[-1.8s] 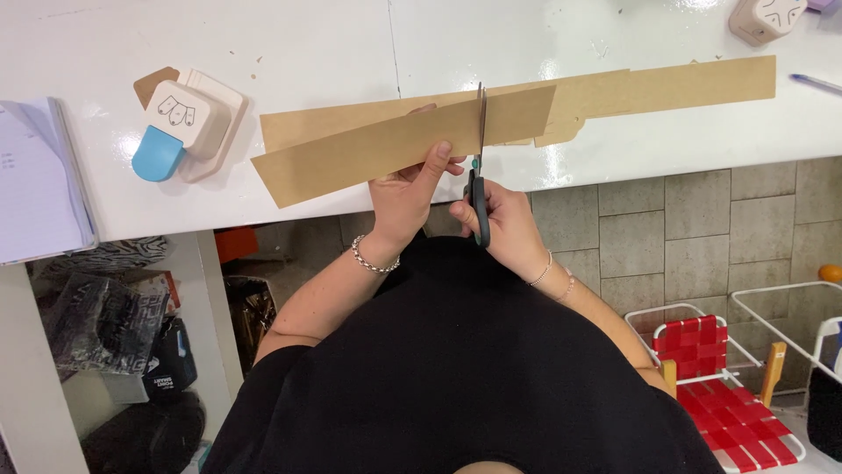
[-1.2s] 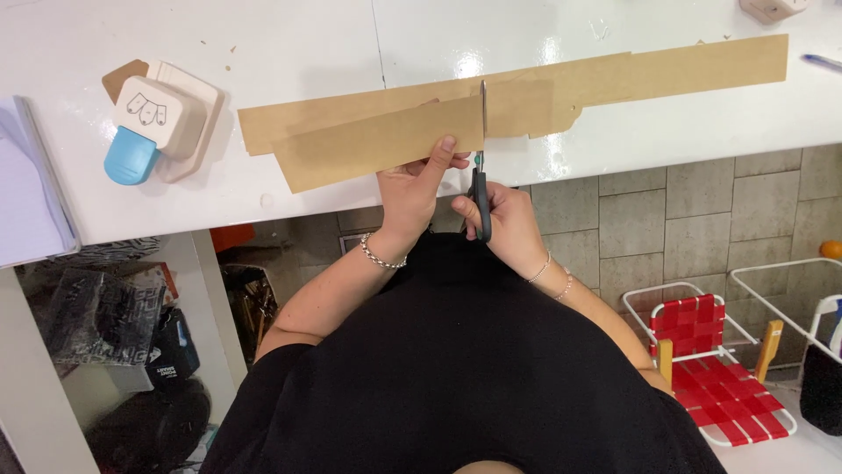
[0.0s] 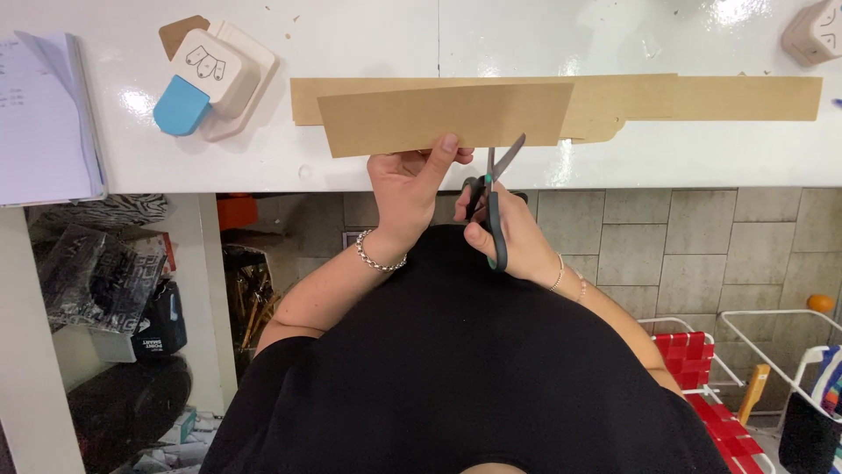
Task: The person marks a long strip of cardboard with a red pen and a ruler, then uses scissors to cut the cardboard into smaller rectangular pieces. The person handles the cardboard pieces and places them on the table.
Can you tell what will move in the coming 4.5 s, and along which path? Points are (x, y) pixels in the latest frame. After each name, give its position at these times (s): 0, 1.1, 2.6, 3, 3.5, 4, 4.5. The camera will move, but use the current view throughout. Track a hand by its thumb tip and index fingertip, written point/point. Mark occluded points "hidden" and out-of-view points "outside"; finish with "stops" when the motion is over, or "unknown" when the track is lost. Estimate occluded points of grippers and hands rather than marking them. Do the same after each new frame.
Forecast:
black-handled scissors: (488, 186) (486, 174) (500, 168) (512, 162) (525, 153) (618, 129) (629, 144)
short brown cardboard strip: (445, 118) (454, 126) (465, 122) (483, 114) (478, 104) (503, 132) (519, 129)
left hand: (452, 141)/(450, 137) (459, 148)/(455, 144) (481, 143)/(473, 131) (496, 138)/(490, 126) (511, 124)/(506, 116) (543, 156)/(532, 132) (482, 141)/(466, 118)
right hand: (461, 226)/(461, 205) (458, 219)/(462, 196) (469, 199)/(482, 213) (481, 191)/(495, 211) (495, 176)/(509, 209) (549, 150)/(556, 160) (562, 159)/(572, 179)

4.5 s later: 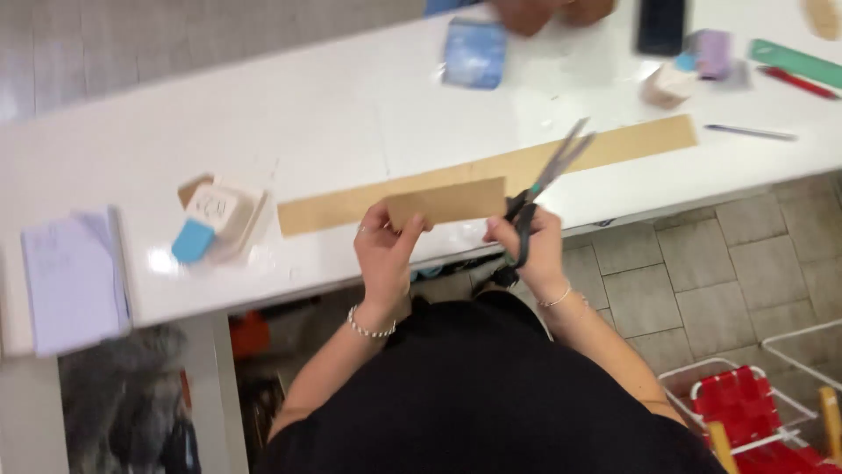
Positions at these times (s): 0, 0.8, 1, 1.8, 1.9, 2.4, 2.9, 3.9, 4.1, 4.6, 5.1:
black-handled scissors: (533, 195) (627, 183) (655, 171) (607, 230) (594, 239) (543, 254) (501, 270) (489, 260) (490, 257) (492, 249) (495, 242)
short brown cardboard strip: (446, 203) (455, 225) (497, 217) (516, 222) (504, 238) (479, 202) (487, 216) (481, 220) (481, 219) (483, 214) (485, 209)
left hand: (420, 217)/(404, 203) (438, 242)/(425, 228) (479, 234)/(463, 220) (507, 246)/(497, 231) (497, 258)/(491, 244) (469, 228)/(449, 212) (466, 241)/(426, 214) (461, 242)/(423, 227) (460, 241)/(422, 224) (462, 234)/(428, 218) (465, 227)/(432, 212)
right hand: (488, 217)/(501, 231) (584, 195)/(581, 230) (614, 190)/(613, 228) (606, 234)/(579, 259) (598, 242)/(567, 266) (535, 271)/(506, 286) (494, 302)/(486, 294) (485, 292)/(483, 282) (484, 291)/(484, 283) (484, 281)/(490, 281) (483, 274)/(497, 278)

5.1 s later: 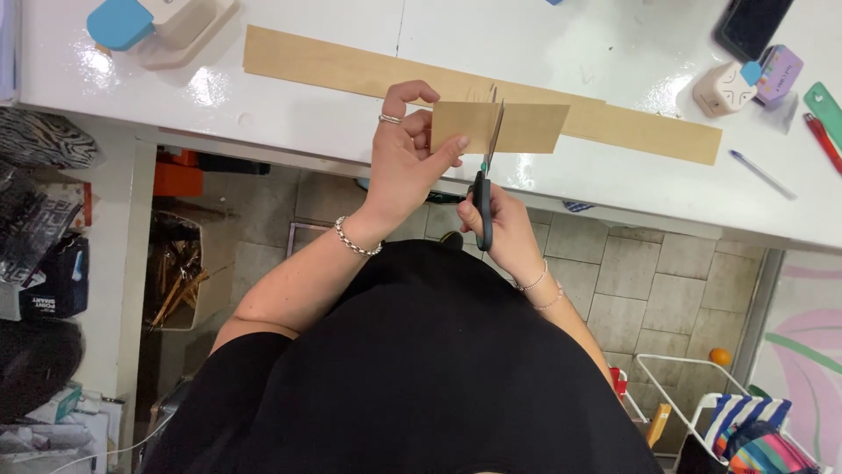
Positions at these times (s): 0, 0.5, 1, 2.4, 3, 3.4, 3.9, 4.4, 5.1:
black-handled scissors: (484, 174) (489, 172) (492, 169) (667, 142) stops
stack of small cardboard rectangles: (556, 126) (556, 126) (556, 126) (556, 126) (534, 119) (525, 117) (551, 132) (543, 154) (525, 145)
left hand: (465, 140)/(435, 105) (474, 139)/(443, 102) (477, 137)/(447, 99) (499, 146)/(484, 110) (512, 143)/(508, 81) (502, 150)/(495, 72) (522, 145)/(538, 114) (519, 156)/(528, 139) (503, 147)/(504, 120)
right hand: (457, 202)/(468, 213) (463, 200)/(474, 214) (464, 192)/(476, 219) (653, 183)/(695, 164) (519, 140)/(544, 109) (522, 143)/(545, 106) (525, 148)/(559, 106) (511, 162)/(544, 120) (513, 155)/(531, 130)

